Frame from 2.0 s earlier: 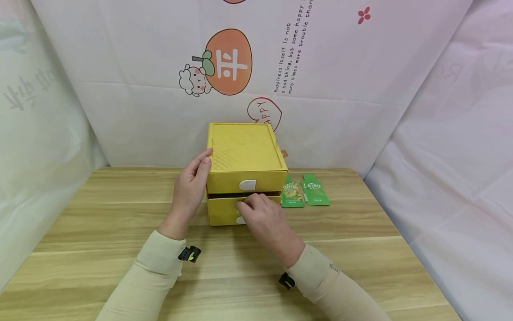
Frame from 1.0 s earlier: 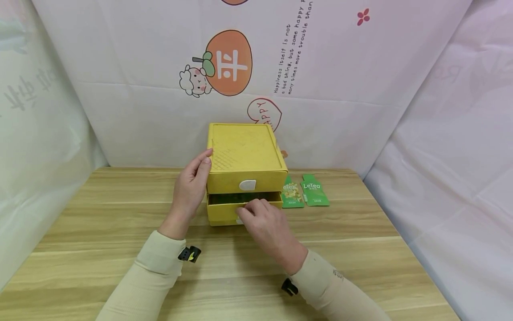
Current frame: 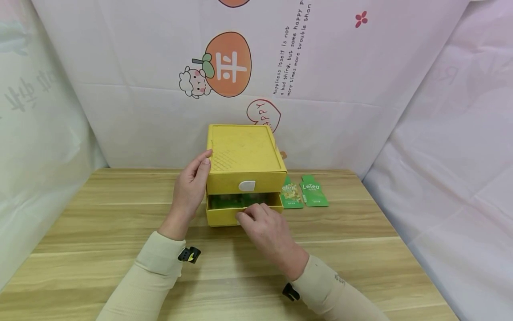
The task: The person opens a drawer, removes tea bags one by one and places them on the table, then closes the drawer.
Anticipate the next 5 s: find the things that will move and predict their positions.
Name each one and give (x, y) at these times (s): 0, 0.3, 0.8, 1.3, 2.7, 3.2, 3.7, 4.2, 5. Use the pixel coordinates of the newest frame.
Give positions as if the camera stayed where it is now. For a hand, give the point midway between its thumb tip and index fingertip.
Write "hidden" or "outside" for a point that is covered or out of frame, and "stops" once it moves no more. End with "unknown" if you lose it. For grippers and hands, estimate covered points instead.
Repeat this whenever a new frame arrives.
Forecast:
yellow plastic drawer with white handle: (234, 216) (234, 217) (235, 219) (235, 222) (236, 230) (236, 233) (236, 238) (237, 243) (237, 248)
right hand: (247, 216) (247, 218) (248, 220) (248, 222) (248, 231) (248, 235) (248, 240) (249, 245) (249, 251)

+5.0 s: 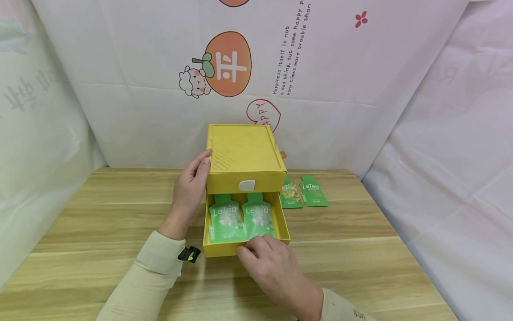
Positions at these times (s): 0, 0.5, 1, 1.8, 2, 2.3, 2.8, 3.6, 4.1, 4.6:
yellow plastic drawer with white handle: (236, 247) (236, 249) (236, 252) (238, 257) stops
right hand: (249, 251) (249, 253) (249, 256) (251, 262) (251, 262) (251, 263) (250, 263) (261, 220) (270, 225) (267, 226)

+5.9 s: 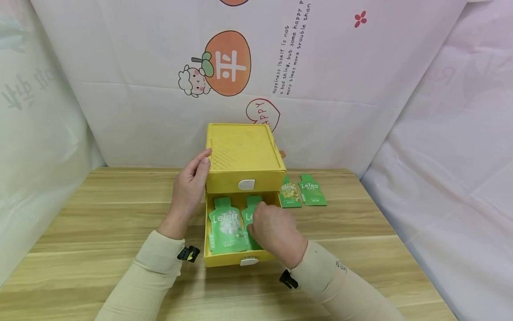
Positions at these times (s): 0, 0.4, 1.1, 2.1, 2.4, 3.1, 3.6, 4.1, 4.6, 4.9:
green LeTea pouch with white flower: (252, 224) (251, 224) (252, 222) (255, 222) (259, 222) (265, 223) (275, 223) (295, 197) (307, 186) (310, 188)
right hand: (262, 226) (262, 226) (262, 217) (265, 208) (270, 206) (275, 209) (283, 205) (308, 180) (324, 176) (325, 180)

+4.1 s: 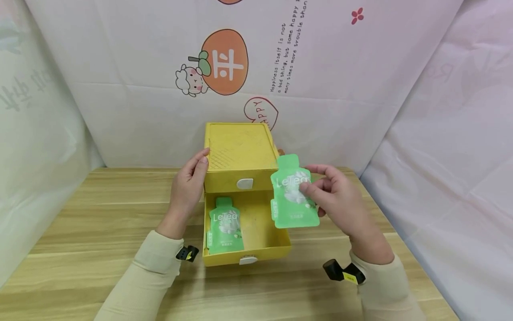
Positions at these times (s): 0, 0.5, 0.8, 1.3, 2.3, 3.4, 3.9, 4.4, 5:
green LeTea pouch with white flower: (293, 194) (306, 183) (309, 185) (305, 193) (298, 214) (298, 233) stops
right hand: (307, 178) (323, 173) (324, 177) (320, 185) (310, 209) (312, 229) stops

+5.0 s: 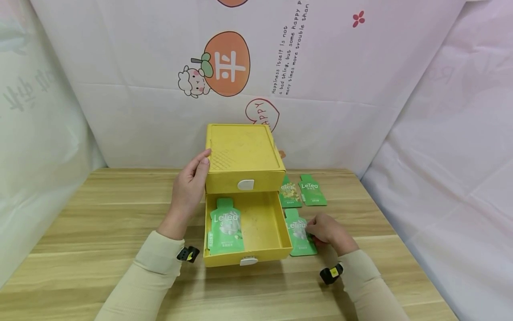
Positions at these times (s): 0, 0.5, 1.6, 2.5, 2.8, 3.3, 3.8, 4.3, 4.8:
right hand: (313, 233) (315, 233) (303, 201) (268, 209) (256, 215) (248, 230) (247, 235) (241, 234) (241, 229)

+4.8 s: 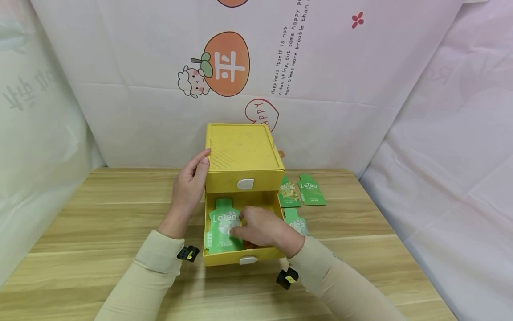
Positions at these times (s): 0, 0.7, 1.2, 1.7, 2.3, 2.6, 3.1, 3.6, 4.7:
green LeTea pouch with white flower: (224, 227) (224, 225) (224, 224) (228, 222) (237, 221) (244, 221) (252, 221) (262, 222) (285, 217)
right hand: (240, 228) (238, 224) (238, 217) (243, 214) (254, 212) (261, 212) (270, 213) (280, 213) (303, 209)

